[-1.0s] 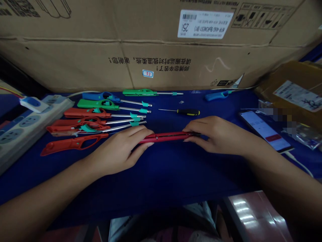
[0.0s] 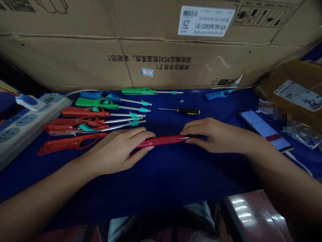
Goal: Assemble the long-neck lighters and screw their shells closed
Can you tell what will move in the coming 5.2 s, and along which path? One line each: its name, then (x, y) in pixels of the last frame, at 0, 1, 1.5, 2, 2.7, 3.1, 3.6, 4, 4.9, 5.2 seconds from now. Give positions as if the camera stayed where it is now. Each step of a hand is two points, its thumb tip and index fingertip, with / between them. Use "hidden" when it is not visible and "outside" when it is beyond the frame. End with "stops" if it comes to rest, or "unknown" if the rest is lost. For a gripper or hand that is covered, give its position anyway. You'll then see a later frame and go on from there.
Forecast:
dark red long-neck lighter: (166, 141) (165, 139) (167, 139) (166, 142) (167, 146) (165, 141) (166, 134) (166, 141) (162, 137) (162, 135)
left hand: (151, 147)/(156, 137) (150, 147)/(154, 138) (157, 147)/(160, 136) (161, 148)/(163, 141) (153, 151)/(168, 145) (159, 148)/(164, 139) (149, 140)/(153, 132) (158, 149)/(162, 134) (156, 145)/(158, 137) (151, 140)/(148, 144)
right hand: (187, 140)/(177, 141) (182, 141)/(178, 141) (181, 137)/(178, 137) (175, 144)/(171, 142) (175, 153)/(174, 146) (174, 145)/(172, 141) (188, 134)/(185, 134) (177, 140)/(173, 137) (183, 134)/(185, 137) (179, 142)/(178, 137)

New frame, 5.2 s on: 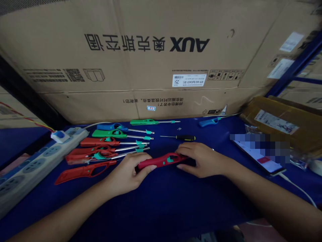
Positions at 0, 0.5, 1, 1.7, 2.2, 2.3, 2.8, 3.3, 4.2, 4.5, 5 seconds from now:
dark red long-neck lighter: (165, 161) (168, 166) (162, 147) (163, 152) (163, 155) (163, 155) (172, 163) (170, 162) (173, 165) (173, 165) (165, 168)
black and yellow screwdriver: (182, 137) (182, 137) (182, 137) (182, 137) (182, 137) (182, 137) (184, 138) (203, 122) (201, 122) (196, 128) (191, 133)
tiny silver screw: hidden hidden hidden hidden hidden hidden hidden hidden (179, 129) (170, 140) (164, 144)
left hand: (156, 165)/(153, 169) (156, 163)/(159, 166) (146, 146)/(144, 156) (153, 154)/(150, 154) (153, 160)/(152, 156) (153, 158)/(152, 156) (159, 161)/(160, 164) (156, 166)/(160, 160) (160, 173)/(164, 165) (161, 168)/(162, 157) (153, 156)/(158, 152)
right hand: (180, 166)/(179, 161) (177, 163)/(181, 164) (193, 140)/(191, 138) (187, 151)/(183, 148) (186, 153)/(183, 153) (185, 154)/(182, 153) (186, 140)/(184, 137) (201, 118)/(201, 120) (198, 120)/(199, 119) (198, 122)/(196, 124) (194, 126)/(191, 127)

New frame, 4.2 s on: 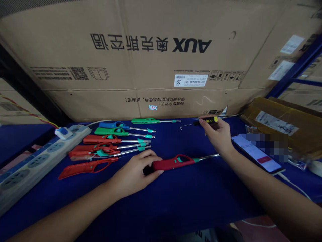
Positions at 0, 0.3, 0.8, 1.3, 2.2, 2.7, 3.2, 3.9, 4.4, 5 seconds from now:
dark red long-neck lighter: (174, 163) (174, 163) (166, 166) (166, 166) (166, 166) (166, 166) (166, 166) (166, 166) (166, 166) (178, 169)
black and yellow screwdriver: (201, 122) (197, 127) (191, 132) (185, 138) (174, 163) (174, 161) (174, 160) (174, 159) (189, 135) (190, 135)
tiny silver screw: (180, 128) (171, 139) (165, 143) (156, 153) hidden hidden hidden hidden (155, 133) (157, 137)
left hand: (161, 170)/(165, 163) (162, 166)/(163, 156) (155, 154)/(159, 151) (160, 156)/(160, 149) (143, 145)/(145, 138) (143, 145)/(144, 138) (143, 145)/(144, 138) (143, 145)/(143, 137) (159, 160)/(160, 155) (164, 183)/(164, 165)
right hand: (199, 120)/(200, 119) (199, 121)/(196, 123) (194, 125)/(192, 127) (189, 133)/(184, 133) (178, 169)/(173, 163) (178, 166)/(172, 161) (177, 166)/(173, 160) (177, 165)/(172, 156) (190, 139)/(188, 132) (190, 135)/(188, 132)

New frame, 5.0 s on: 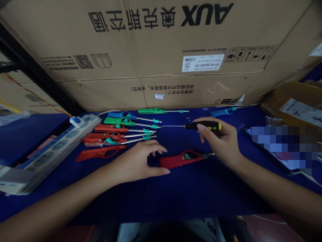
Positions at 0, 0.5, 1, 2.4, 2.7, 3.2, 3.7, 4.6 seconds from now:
dark red long-neck lighter: (182, 159) (185, 140) (186, 154) (183, 160) (182, 160) (181, 160) (181, 160) (183, 159)
black and yellow screwdriver: (196, 126) (198, 121) (202, 119) (189, 139) (187, 141) (186, 139) (181, 136) (177, 133)
tiny silver screw: (162, 127) (165, 123) (169, 121) hidden hidden hidden hidden hidden
left hand: (168, 171)/(169, 154) (172, 143)/(176, 136) (169, 157)/(172, 156) (169, 165)/(176, 155) (170, 165)/(175, 154) stops
right hand: (197, 125)/(194, 122) (201, 120)/(198, 118) (207, 114)/(203, 114) (189, 131)/(191, 134) (186, 134)/(187, 137) (181, 135)/(182, 137) (174, 139)/(174, 122) (181, 133)/(172, 114)

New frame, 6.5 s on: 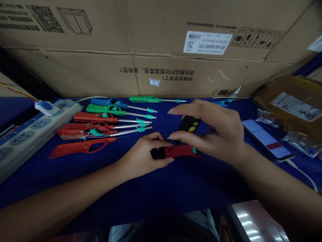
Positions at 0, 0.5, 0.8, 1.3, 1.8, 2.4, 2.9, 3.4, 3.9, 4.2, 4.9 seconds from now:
dark red long-neck lighter: (183, 151) (184, 151) (184, 151) (183, 151) (184, 152) (182, 152) (183, 152) (184, 152) (183, 151) (184, 150) (189, 122)
black and yellow screwdriver: (187, 125) (175, 122) (175, 125) (179, 127) (173, 126) (171, 129) (173, 129) (177, 127) (174, 132) (241, 88) (206, 123)
left hand: (173, 159)/(175, 147) (173, 159)/(175, 148) (173, 159)/(175, 148) (173, 160)/(175, 148) (173, 160)/(175, 148) (173, 159)/(175, 147) (173, 160)/(175, 148) (173, 160)/(175, 148) (174, 160)/(173, 149) (173, 162)/(172, 150) (166, 148)/(167, 136)
right hand: (178, 137)/(167, 107) (180, 131)/(160, 105) (180, 130)/(162, 106) (176, 132)/(168, 105) (182, 128)/(160, 106) (181, 132)/(166, 113) (179, 134)/(166, 110) (178, 130)/(170, 115) (179, 139)/(163, 119) (211, 120)/(197, 98) (201, 125)/(187, 119)

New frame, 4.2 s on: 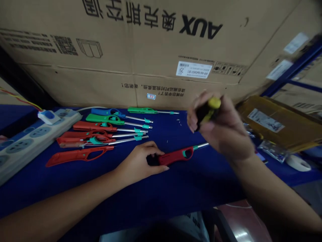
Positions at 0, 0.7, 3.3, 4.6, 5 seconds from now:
dark red long-neck lighter: (177, 156) (180, 132) (213, 120) stops
black and yellow screwdriver: (205, 113) (193, 133) (192, 132) (201, 136) (201, 136)
orange-red long-neck lighter: (89, 143) (89, 143) hidden (101, 164) (172, 164)
orange-red lighter shell half: (78, 156) (78, 156) hidden (89, 171) (166, 168)
left hand: (168, 168)/(167, 157) (162, 156)/(162, 144) unknown
right hand: (194, 131)/(184, 115) (191, 135)/(179, 129) (193, 136)/(186, 134) (149, 150)/(146, 152) (200, 156)/(197, 161)

